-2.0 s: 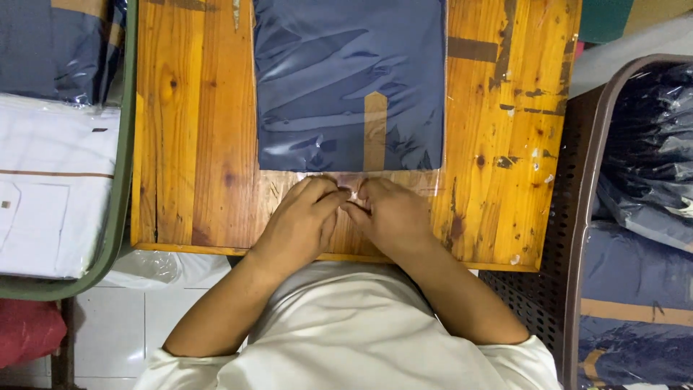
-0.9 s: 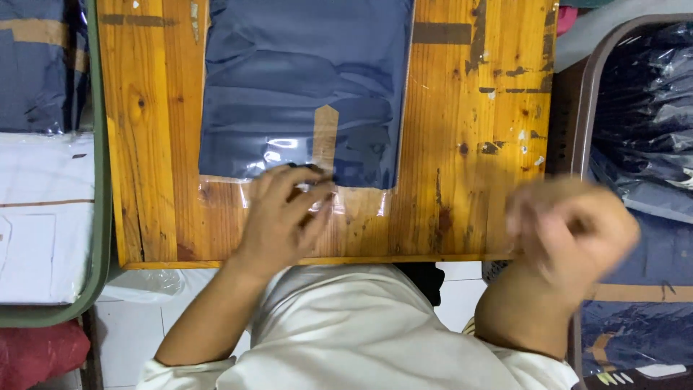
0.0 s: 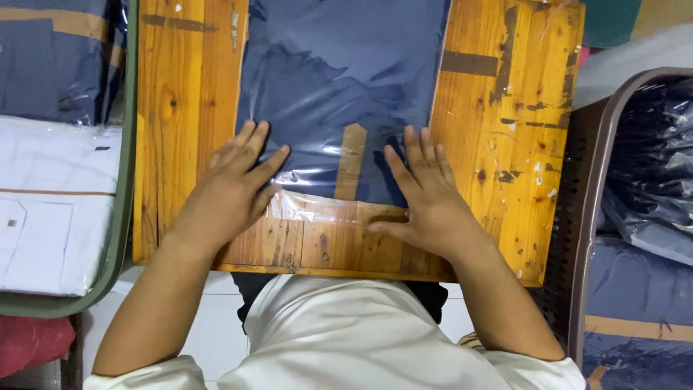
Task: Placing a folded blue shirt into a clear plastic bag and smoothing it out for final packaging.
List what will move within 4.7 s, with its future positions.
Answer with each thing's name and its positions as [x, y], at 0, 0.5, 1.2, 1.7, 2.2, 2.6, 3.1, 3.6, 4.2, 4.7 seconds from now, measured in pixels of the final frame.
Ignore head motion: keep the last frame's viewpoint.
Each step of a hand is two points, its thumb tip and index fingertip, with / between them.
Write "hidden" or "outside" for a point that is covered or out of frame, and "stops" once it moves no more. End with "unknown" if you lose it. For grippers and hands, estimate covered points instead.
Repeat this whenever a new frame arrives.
left hand: [277, 188]/[287, 150] [319, 194]/[308, 138] [352, 145]/[333, 79] [348, 198]/[352, 189] [339, 243]/[349, 226] [350, 231]/[352, 222] [363, 245]/[352, 216] [341, 219]/[348, 212] [340, 203]/[341, 203] [338, 200]/[338, 197]
right hand: [373, 229]/[390, 150] [386, 213]/[404, 148] [333, 176]/[346, 103] [391, 190]/[389, 166] [385, 228]/[387, 219] [383, 226]/[388, 219] [367, 221]/[370, 215] [372, 211]/[370, 210] [376, 201]/[373, 199] [376, 198]/[375, 191]

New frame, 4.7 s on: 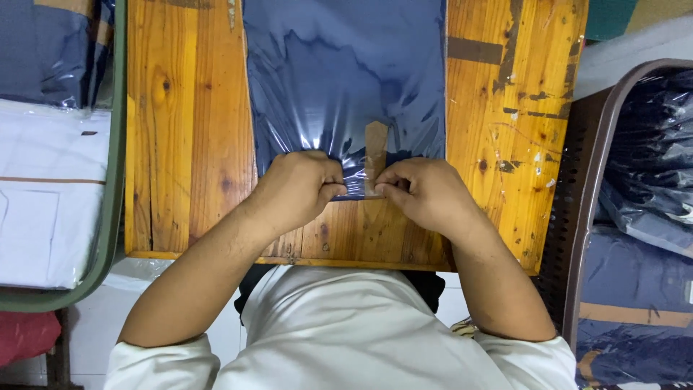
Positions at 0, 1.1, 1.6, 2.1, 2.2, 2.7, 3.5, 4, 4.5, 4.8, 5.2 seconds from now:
folded blue shirt in clear plastic bag: [346, 82] [346, 87] [349, 88] [344, 88] [344, 89] [345, 88] [345, 89] [349, 92] [346, 93] [342, 92] [339, 95]
left hand: [341, 189]/[341, 186] [401, 196]/[409, 184] [411, 188]/[402, 195] [401, 188]/[403, 186] [403, 185]/[404, 183] [409, 179]/[408, 180] [403, 180]/[411, 187] [409, 164]/[407, 176] [326, 205]/[325, 193] [325, 201]/[327, 205] [324, 202]/[322, 210]
right hand: [380, 188]/[379, 180] [430, 200]/[433, 197] [442, 193]/[440, 181] [438, 184]/[446, 156] [439, 185]/[446, 154] [445, 183]/[456, 148] [444, 194]/[464, 164] [429, 192]/[426, 171] [371, 197]/[368, 175] [354, 200]/[357, 193] [355, 196]/[359, 193]

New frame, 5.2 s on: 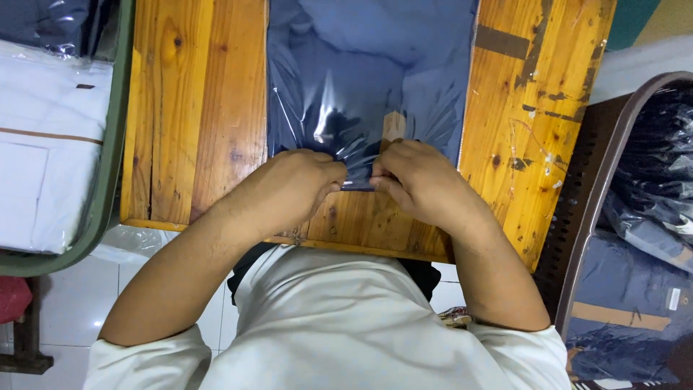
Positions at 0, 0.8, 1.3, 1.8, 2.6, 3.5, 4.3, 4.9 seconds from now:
left hand: [341, 182]/[336, 191] [335, 171]/[322, 176] [332, 172]/[332, 162] [290, 192]/[286, 185] [268, 187]/[269, 160] [260, 169]/[261, 169] [324, 189]/[316, 149] [345, 173]/[317, 119]
right hand: [373, 180]/[377, 177] [370, 177]/[373, 168] [375, 168]/[386, 150] [332, 203]/[329, 156] [300, 172]/[302, 172] [300, 164]/[307, 160] [421, 154]/[421, 119] [383, 211]/[425, 152]

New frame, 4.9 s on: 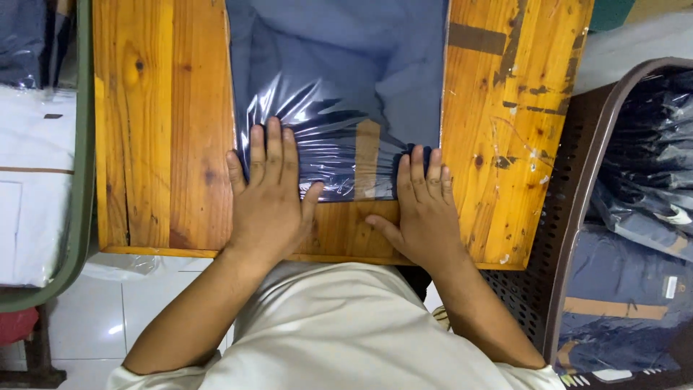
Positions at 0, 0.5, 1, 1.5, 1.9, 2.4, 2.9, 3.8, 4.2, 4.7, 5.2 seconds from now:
folded blue shirt in clear plastic bag: [339, 82] [341, 82] [340, 76] [342, 70] [347, 55] [371, 92] [309, 117] [306, 107] [308, 107] [314, 110] [323, 98]
left hand: [321, 187]/[289, 134] [298, 176]/[234, 124] [336, 218]/[327, 169] [368, 187]/[368, 165] [390, 165]/[376, 149] [203, 170]/[200, 152] [195, 128]/[121, 75] [317, 81]/[291, 26] [317, 78]/[291, 27] [318, 86]/[290, 23] [330, 96]/[329, 43]
right hand: [365, 220]/[403, 158] [370, 213]/[447, 160] [366, 215]/[389, 164] [388, 184]/[425, 150] [490, 216]/[543, 183] [521, 143]/[484, 127] [432, 123]/[441, 116] [314, 78]/[323, 20] [324, 72]/[325, 23] [344, 68]/[344, 27] [343, 197]/[341, 152]

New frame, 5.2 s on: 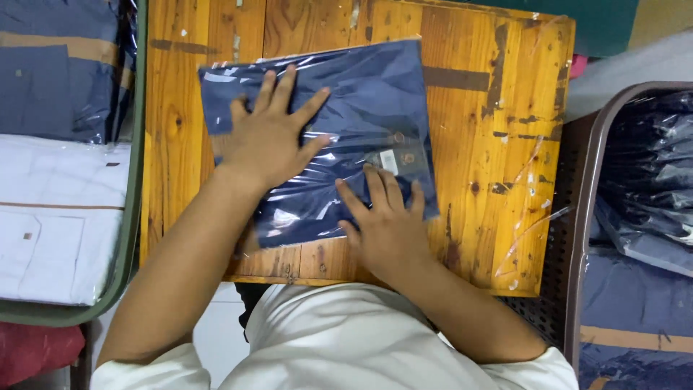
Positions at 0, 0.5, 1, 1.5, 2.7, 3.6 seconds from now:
folded blue shirt in clear plastic bag: [321, 141] [317, 169] [319, 169] [279, 143] outside outside
left hand: [327, 139]/[326, 96] [247, 181]/[216, 156] [250, 205]/[247, 199] [223, 196]/[219, 178] outside [44, 134]/outside
right hand: [344, 225]/[340, 185] [396, 154]/[425, 121] [397, 152]/[411, 148] [363, 88]/[371, 78] outside [53, 24]/outside

